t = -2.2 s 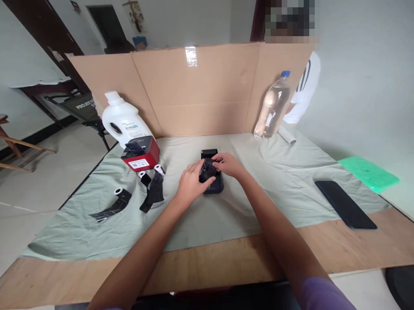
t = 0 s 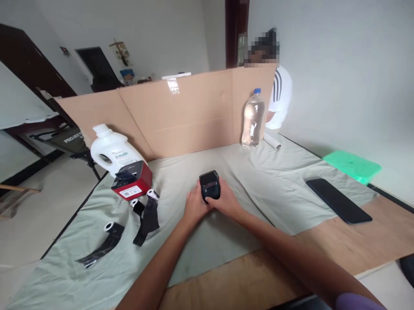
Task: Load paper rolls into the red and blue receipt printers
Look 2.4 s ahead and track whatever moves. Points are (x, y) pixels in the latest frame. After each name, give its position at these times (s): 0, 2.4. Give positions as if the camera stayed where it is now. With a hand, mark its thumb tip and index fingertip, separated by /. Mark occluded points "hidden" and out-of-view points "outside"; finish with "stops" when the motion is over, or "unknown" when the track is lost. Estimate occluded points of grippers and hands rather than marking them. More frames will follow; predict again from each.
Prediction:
blue receipt printer: (210, 186) (265, 158)
red and black receipt printer: (133, 181) (131, 166)
left hand: (211, 199)/(201, 175) (116, 171)/(129, 170)
right hand: (208, 198)/(210, 180) (128, 178)/(143, 148)

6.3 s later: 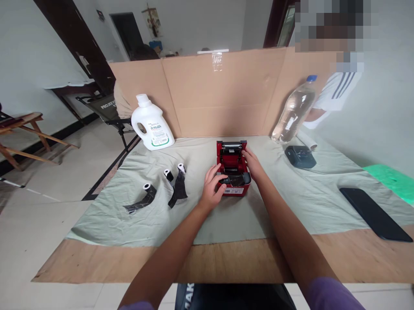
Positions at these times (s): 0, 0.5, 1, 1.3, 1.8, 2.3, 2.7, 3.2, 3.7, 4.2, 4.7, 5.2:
paper roll with black tail: (148, 194) (148, 194) (148, 194) (148, 194) (148, 194) (148, 194) (141, 188) (191, 177) (226, 157) (234, 161) (239, 168) (235, 176)
paper roll with black tail: (233, 177) (233, 177) (230, 170) (229, 166) (161, 176) (167, 190) (163, 187) (159, 184) stops
left hand: (225, 184)/(228, 178) (221, 182)/(223, 177) (221, 183)/(223, 177) (221, 183)/(223, 176) (223, 183)/(224, 173) (224, 180)/(227, 174) (221, 181)/(223, 175) (219, 179)/(222, 175) (229, 162)/(228, 157) (236, 166)/(221, 149) (241, 176)/(241, 161) (232, 182)/(230, 173)
right hand: (240, 151)/(236, 147) (240, 159)/(237, 159) (232, 170)/(231, 171) (230, 167)/(229, 164) (151, 165)/(156, 163) (146, 180)/(153, 177) (139, 194)/(138, 187) (191, 173)/(186, 169) (222, 151)/(229, 159) (239, 158)/(236, 159) (240, 157)/(236, 158) (234, 165)/(229, 164)

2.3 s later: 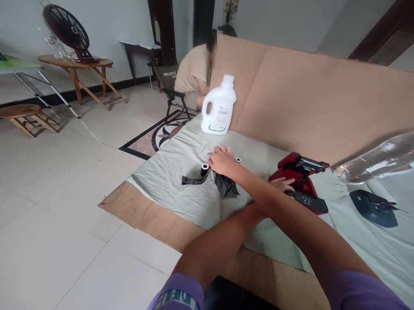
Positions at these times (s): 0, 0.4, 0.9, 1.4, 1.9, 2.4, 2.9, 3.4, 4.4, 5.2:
red and black receipt printer: (303, 187) (303, 187) (303, 187) (303, 187) (303, 187) (303, 187) (303, 187) (303, 191) (301, 193) (239, 125)
paper roll with black tail: (203, 173) (209, 167) (301, 187) (320, 177) (323, 185) (325, 195) (305, 198) (311, 200) hidden hidden
paper roll with black tail: (221, 178) (218, 174) (215, 170) stops
left hand: (293, 197)/(297, 192) (292, 198)/(295, 192) (289, 194)/(291, 191) (324, 184)/(319, 177) (332, 193)/(305, 165) (344, 209)/(335, 189) (312, 206)/(301, 192) (315, 208)/(302, 193) (292, 186)/(285, 184) unknown
right hand: (207, 161)/(210, 160) (206, 172)/(206, 165) (310, 184)/(286, 173) (319, 170)/(315, 180) (332, 185)/(322, 183) (323, 183)/(315, 180) (302, 186)/(294, 181) (329, 164)/(323, 167) (319, 196)/(315, 181) (238, 142)/(247, 123)

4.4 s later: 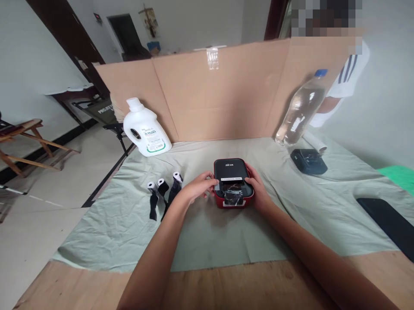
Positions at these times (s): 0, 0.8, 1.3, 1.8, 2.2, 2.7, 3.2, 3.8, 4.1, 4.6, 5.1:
blue receipt printer: (309, 161) (309, 161) (309, 161) (309, 161) (306, 162) (257, 176) (237, 186) stops
red and black receipt printer: (232, 183) (144, 147) (151, 158) (158, 160) stops
right hand: (247, 179)/(244, 164) (156, 162)/(157, 140) (157, 167)/(158, 153) (221, 165)/(221, 155) (298, 159)/(311, 151) (249, 176)/(258, 165) (228, 178)/(240, 163) (249, 165)/(242, 162) stops

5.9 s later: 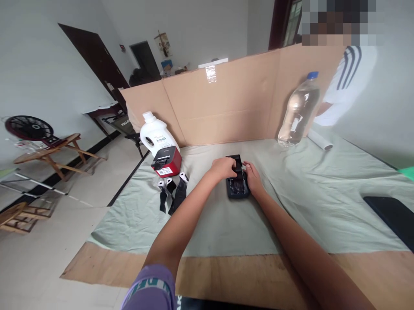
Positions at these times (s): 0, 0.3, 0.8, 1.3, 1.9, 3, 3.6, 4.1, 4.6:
blue receipt printer: (237, 183) (237, 183) (237, 183) (237, 183) (237, 183) (237, 183) (236, 187) (235, 185) (277, 159)
paper roll with black tail: (237, 175) (184, 189) (143, 200) (142, 202) stops
paper roll with black tail: (171, 187) (171, 187) (171, 187) (169, 183) (186, 172) (233, 182) hidden hidden hidden
left hand: (233, 175)/(235, 171) (189, 181)/(186, 178) (150, 196)/(144, 191) (172, 181)/(172, 177) (180, 165)/(174, 164) (237, 196)/(233, 184) (240, 199)/(242, 192) (226, 181)/(224, 176) (274, 152)/(265, 150)
right hand: (247, 164)/(242, 162) (247, 164)/(242, 162) (247, 164)/(242, 162) (246, 164)/(242, 163) (241, 159)/(238, 155) (238, 173)/(233, 171) (236, 176)/(232, 169) (243, 174)/(240, 171) (302, 143)/(283, 148)

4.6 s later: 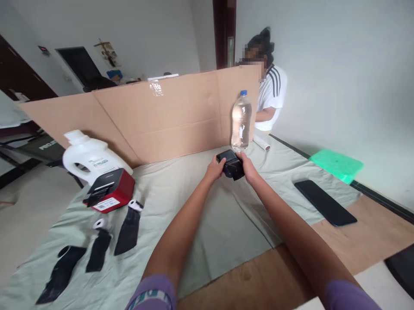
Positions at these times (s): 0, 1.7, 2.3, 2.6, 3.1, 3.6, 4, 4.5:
blue receipt printer: (231, 164) (256, 161) stops
red and black receipt printer: (111, 190) (98, 181) (186, 195) (186, 197) (183, 199) stops
left hand: (227, 159)/(221, 157) (85, 189)/(89, 177) (175, 210)/(167, 192) (175, 210)/(168, 193) (172, 213)/(165, 196) (165, 216)/(166, 208) (166, 212)/(168, 210) (159, 207)/(168, 212)
right hand: (246, 148)/(235, 154) (98, 197)/(106, 171) (181, 216)/(196, 184) (185, 214)/(197, 185) (185, 218)/(196, 186) (186, 218)/(197, 186) (185, 218)/(196, 186) (186, 218)/(194, 188)

